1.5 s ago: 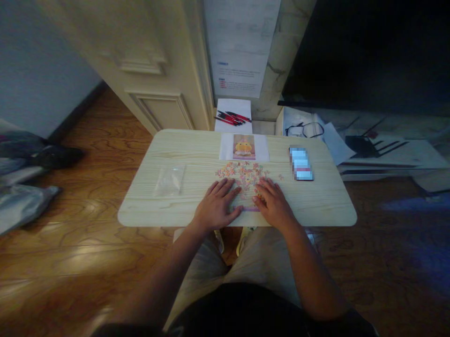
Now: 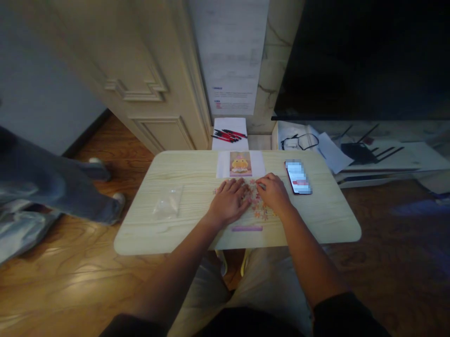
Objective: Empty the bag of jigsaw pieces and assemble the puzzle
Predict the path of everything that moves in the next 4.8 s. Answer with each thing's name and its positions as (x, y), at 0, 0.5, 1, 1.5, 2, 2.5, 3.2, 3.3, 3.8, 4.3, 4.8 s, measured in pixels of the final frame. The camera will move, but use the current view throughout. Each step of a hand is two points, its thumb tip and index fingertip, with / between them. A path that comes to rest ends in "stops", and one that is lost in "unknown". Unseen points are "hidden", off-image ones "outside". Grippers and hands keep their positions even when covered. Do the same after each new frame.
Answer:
left hand: (249, 200)/(248, 186) (243, 190)/(242, 176) (255, 202)/(256, 190) (237, 202)/(240, 188) (236, 205)/(238, 192) (241, 208)/(242, 190) (230, 205)/(235, 194) (235, 206)/(240, 196) (247, 202)/(249, 191) (237, 189)/(243, 185) (238, 195)/(240, 190)
right hand: (258, 186)/(255, 183) (259, 184)/(256, 182) (267, 188)/(257, 185) (276, 195)/(269, 187) (269, 200)/(261, 192) (262, 210)/(255, 199) (269, 194)/(257, 188) (269, 195)/(259, 189) (262, 198)/(256, 193) (260, 184)/(257, 183) (258, 187)/(255, 186)

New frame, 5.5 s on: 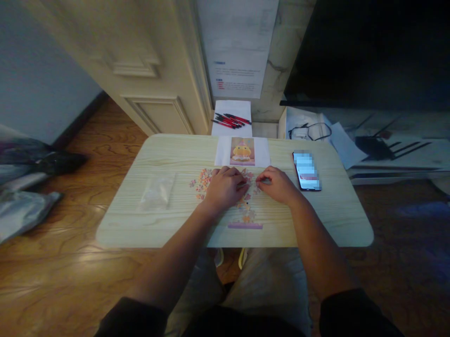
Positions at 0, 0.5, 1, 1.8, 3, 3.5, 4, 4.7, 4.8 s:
left hand: (248, 185)/(244, 184) (248, 185)/(247, 184) (233, 186)/(235, 183) (235, 200)/(237, 194) (232, 187)/(232, 184) (237, 190)/(236, 187) (232, 190)/(233, 188) (235, 206)/(242, 201) (234, 209)/(241, 202)
right hand: (260, 183)/(258, 182) (258, 182)/(256, 182) (263, 180)/(257, 179) (256, 187)/(253, 184) (254, 188)/(253, 183) (257, 187)/(255, 184) (261, 187)/(256, 185) (263, 201)/(255, 197) (264, 202)/(256, 199)

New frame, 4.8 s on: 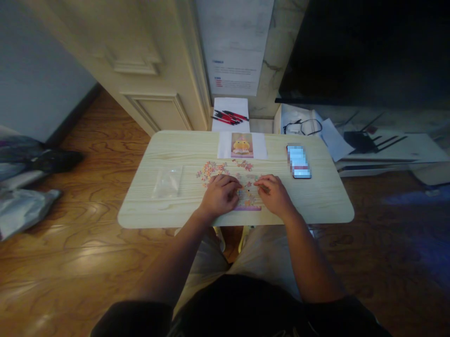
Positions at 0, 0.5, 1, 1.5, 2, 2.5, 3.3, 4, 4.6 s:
small jigsaw piece: hidden (254, 195) (257, 175) (247, 171) (259, 178) (255, 178) hidden hidden hidden
small jigsaw piece: hidden hidden hidden hidden hidden hidden hidden (213, 164) (232, 163)
left hand: (236, 195)/(242, 189) (239, 195)/(247, 187) (239, 193)/(241, 189) (243, 198)/(246, 189) (244, 196)/(248, 179) (242, 193)/(244, 181) (230, 194)/(233, 190) (211, 205)/(214, 203) (229, 193)/(230, 182)
right hand: (262, 189)/(254, 186) (256, 201)/(253, 197) (256, 176)/(256, 174) (249, 172)/(247, 171) (263, 179)/(260, 174) (260, 181)/(254, 178) (242, 180)/(237, 175) (217, 164)/(213, 165) (235, 166)/(232, 164)

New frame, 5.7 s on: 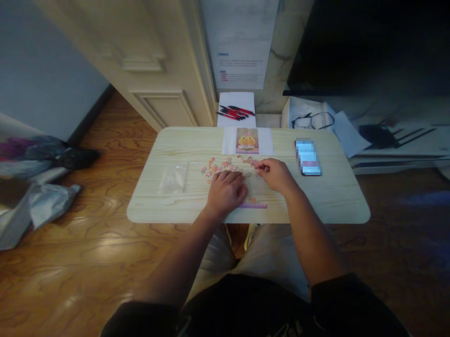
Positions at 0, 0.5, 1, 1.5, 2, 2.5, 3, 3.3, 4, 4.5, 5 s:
small jigsaw piece: hidden hidden (228, 160) (234, 161) (247, 179) (249, 180) (251, 179) (251, 183) (252, 184) (266, 181) (255, 173)
left hand: (245, 186)/(246, 180) (240, 185)/(242, 177) (223, 185)/(225, 175) (232, 188)/(230, 171) (233, 187)/(229, 168) (233, 188)/(230, 167) (232, 187)/(229, 168) (233, 190)/(232, 175) (233, 189)/(232, 175) (233, 189)/(231, 175) (244, 195)/(250, 184)
right hand: (258, 171)/(254, 169) (264, 174)/(260, 172) (230, 158)/(230, 160) (235, 164)/(234, 163) (252, 181)/(247, 181) (254, 183)/(247, 182) (253, 183)/(250, 181) (253, 187)/(250, 185) (253, 188)/(251, 184) (268, 183)/(268, 183) (259, 175)/(255, 174)

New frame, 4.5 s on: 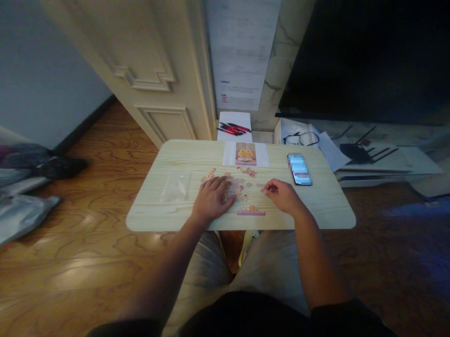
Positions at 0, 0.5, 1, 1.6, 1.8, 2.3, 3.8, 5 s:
small jigsaw piece: (264, 189) (254, 182) (261, 183) (257, 184) (257, 184) (258, 184) (257, 189) (257, 189)
left hand: (234, 196)/(232, 184) (244, 202)/(250, 192) (255, 204)/(258, 190) (254, 204)/(257, 191) (254, 204)/(257, 190) (254, 204)/(256, 189) (234, 201)/(238, 196) (249, 209)/(249, 204)
right hand: (265, 191)/(265, 191) (257, 184)/(253, 184) (263, 185)/(260, 183) (259, 183)/(257, 184) (258, 184)/(257, 184) (260, 186)/(258, 185) (265, 189)/(262, 185) (268, 189)/(266, 186)

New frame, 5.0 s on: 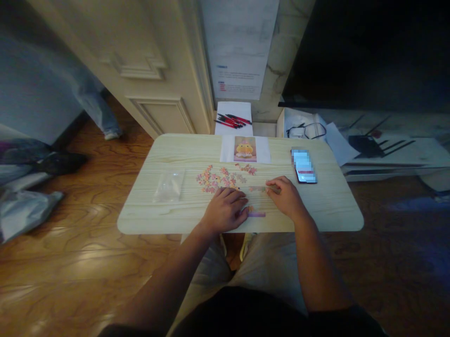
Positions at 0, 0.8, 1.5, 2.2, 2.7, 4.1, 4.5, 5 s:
left hand: (248, 211)/(249, 204) (244, 204)/(245, 195) (226, 177)/(228, 175) (197, 201)/(202, 196) (211, 209)/(216, 203) (222, 212)/(223, 194) (222, 212)/(223, 194) (222, 217)/(227, 200)
right hand: (269, 189)/(267, 185) (254, 192)/(251, 189) (259, 192)/(256, 188) (257, 194)/(253, 192) (249, 201)/(251, 201) (260, 198)/(253, 191) (256, 198)/(250, 192) (254, 186)/(249, 182)

